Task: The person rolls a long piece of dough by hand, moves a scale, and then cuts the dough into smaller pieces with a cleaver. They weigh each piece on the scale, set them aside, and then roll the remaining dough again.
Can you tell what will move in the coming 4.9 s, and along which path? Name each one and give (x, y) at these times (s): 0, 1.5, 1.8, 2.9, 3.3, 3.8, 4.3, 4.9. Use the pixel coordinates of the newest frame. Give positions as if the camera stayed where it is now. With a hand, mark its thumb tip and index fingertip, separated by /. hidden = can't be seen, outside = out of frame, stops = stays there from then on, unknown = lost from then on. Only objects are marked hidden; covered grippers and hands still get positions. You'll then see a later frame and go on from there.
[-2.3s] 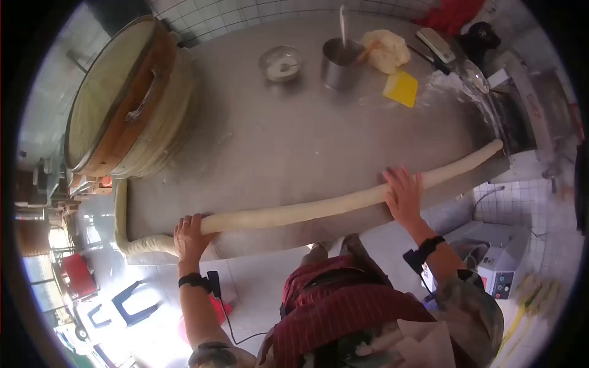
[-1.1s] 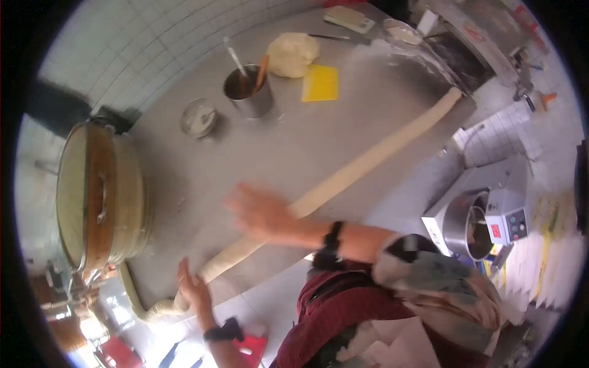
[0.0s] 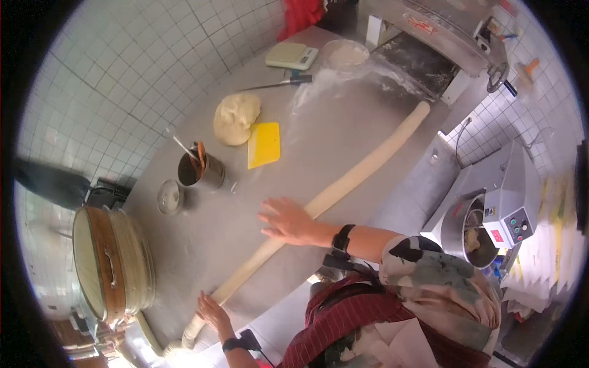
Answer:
long dough log: (281, 239) (324, 214) (333, 207) (298, 229) stops
digital kitchen scale: (291, 56) (291, 56) (291, 56) (291, 56) (291, 56) (292, 67) (291, 46) (322, 88)
left hand: (201, 297)/(198, 293) (385, 163)/(376, 143) (401, 145)/(389, 131) (399, 123)/(389, 110) (300, 91)/(297, 96) (298, 67)/(297, 72) (298, 66)/(295, 70) (347, 108)/(340, 100)
right hand: (268, 231)/(260, 213) (423, 124)/(416, 114) (425, 116)/(416, 106) (381, 88)/(373, 80) (298, 65)/(297, 57) (302, 56)/(307, 57) (291, 34)/(305, 39) (356, 69)/(346, 56)

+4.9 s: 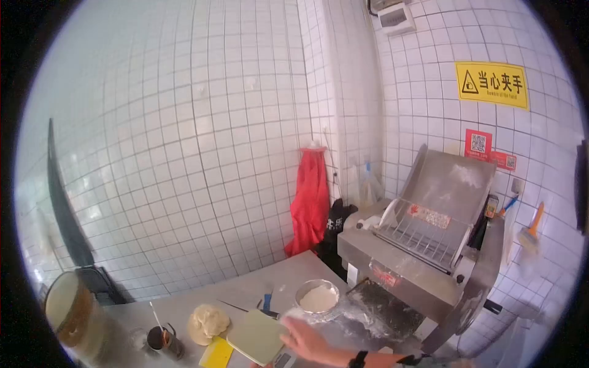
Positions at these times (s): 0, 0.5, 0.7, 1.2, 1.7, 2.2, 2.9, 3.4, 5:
digital kitchen scale: (260, 339) (262, 366) (247, 367) outside outside outside outside outside (251, 356)
yellow dough scraper: (216, 354) (216, 354) (216, 354) (216, 354) (219, 351) (260, 338) (274, 332) (321, 332) (350, 322)
left hand: (268, 364)/(270, 353) outside outside outside outside outside outside outside unknown
right hand: (282, 337)/(283, 320) outside/(295, 366) outside/(280, 361) (247, 364)/(247, 356) (223, 361)/(218, 352) (257, 356)/(252, 348) (267, 342)/(291, 325) (316, 333)/(322, 323) unknown

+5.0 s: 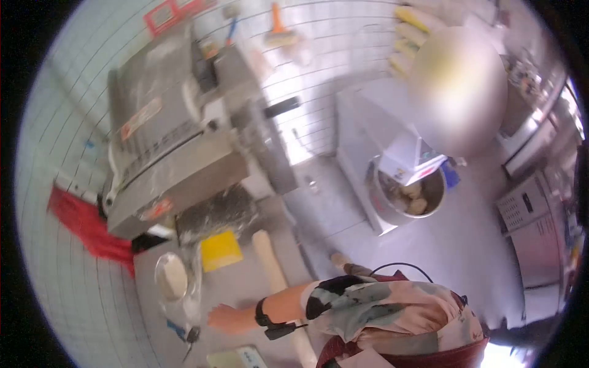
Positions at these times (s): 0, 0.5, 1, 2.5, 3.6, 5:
long dough log: (274, 271) (274, 271) (274, 271) (274, 271) (297, 351) outside
cleaver with black handle: (190, 345) (171, 350) (153, 353) (258, 220) (277, 236) (260, 257)

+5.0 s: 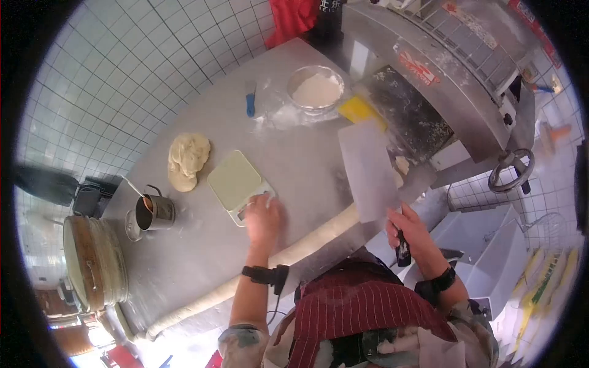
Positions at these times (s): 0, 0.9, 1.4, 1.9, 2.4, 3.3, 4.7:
cleaver with black handle: (370, 175) (360, 145) (368, 139) (339, 101) (317, 121) (327, 133) hidden
blue-handled putty knife: (250, 101) (250, 101) (251, 95) (262, 137) (304, 197) (287, 147) (257, 237)
left hand: (275, 202)/(267, 193) (329, 167)/(330, 173) (254, 103)/(244, 104) (254, 126)/(272, 141) (296, 193)/(313, 214) (281, 143)/(292, 155) (274, 243)/(275, 252)
right hand: (389, 211)/(388, 214) (380, 183)/(378, 182) (390, 176)/(393, 182) (355, 139)/(355, 146) (335, 166)/(334, 171) (346, 178)/(348, 185) (365, 174)/(336, 167)

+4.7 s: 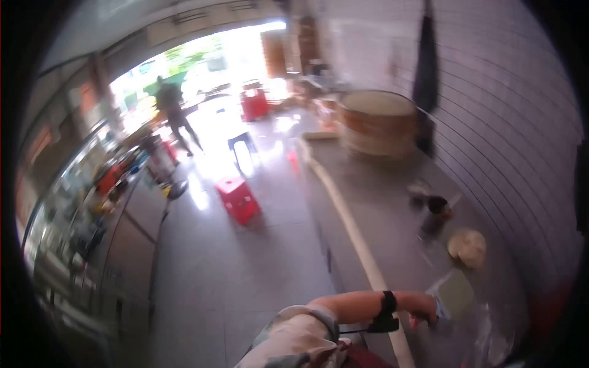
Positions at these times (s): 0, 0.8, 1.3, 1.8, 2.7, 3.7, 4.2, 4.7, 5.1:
long dough log: (348, 219) (348, 219) (348, 219) (380, 300) (363, 290) stops
cleaver with black handle: hidden outside outside outside outside (459, 355) (459, 357) outside outside
blue-handled putty knife: (438, 308) (492, 326) (490, 317) stops
small cut dough piece: hidden hidden hidden hidden outside (466, 287) (466, 287) (467, 295) (473, 365)
left hand: (432, 321)/(423, 320) (490, 328)/(483, 332) (485, 330)/(485, 321) outside outside (454, 266)/(460, 257) (464, 285)/(473, 272) (461, 297)/(473, 289) (465, 366)/(479, 361)
right hand: outside/(466, 359) outside outside outside outside outside outside outside outside

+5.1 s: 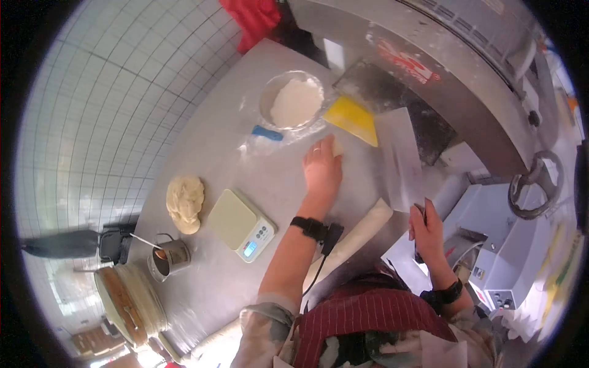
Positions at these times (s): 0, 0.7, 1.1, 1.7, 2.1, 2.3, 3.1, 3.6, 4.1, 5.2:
long dough log: (313, 273) (270, 310) (273, 310) (244, 320) stops
cleaver with black handle: (400, 161) (377, 242) (369, 226) (412, 192) (378, 207) (361, 213) (328, 215) (326, 220) (306, 211) (360, 174)
small cut dough piece: hidden hidden (377, 214) (333, 193) (229, 222) (225, 227) (238, 209) (297, 210) (298, 212) (235, 223)
left hand: (337, 161)/(328, 138) (359, 241)/(354, 227) (361, 242)/(357, 230) (332, 206)/(321, 183) (231, 226)/(213, 210) (202, 232)/(184, 222) (254, 214)/(242, 201) (290, 209)/(284, 204) (292, 210)/(284, 204) (269, 210)/(266, 194)
right hand: (414, 209)/(412, 204) (399, 277)/(398, 261) (388, 253)/(386, 240) (420, 241)/(423, 229) (393, 256)/(396, 244) (376, 266)/(381, 252) (359, 256)/(362, 242) (343, 240)/(339, 224) (342, 239)/(336, 226) (378, 222)/(382, 209)

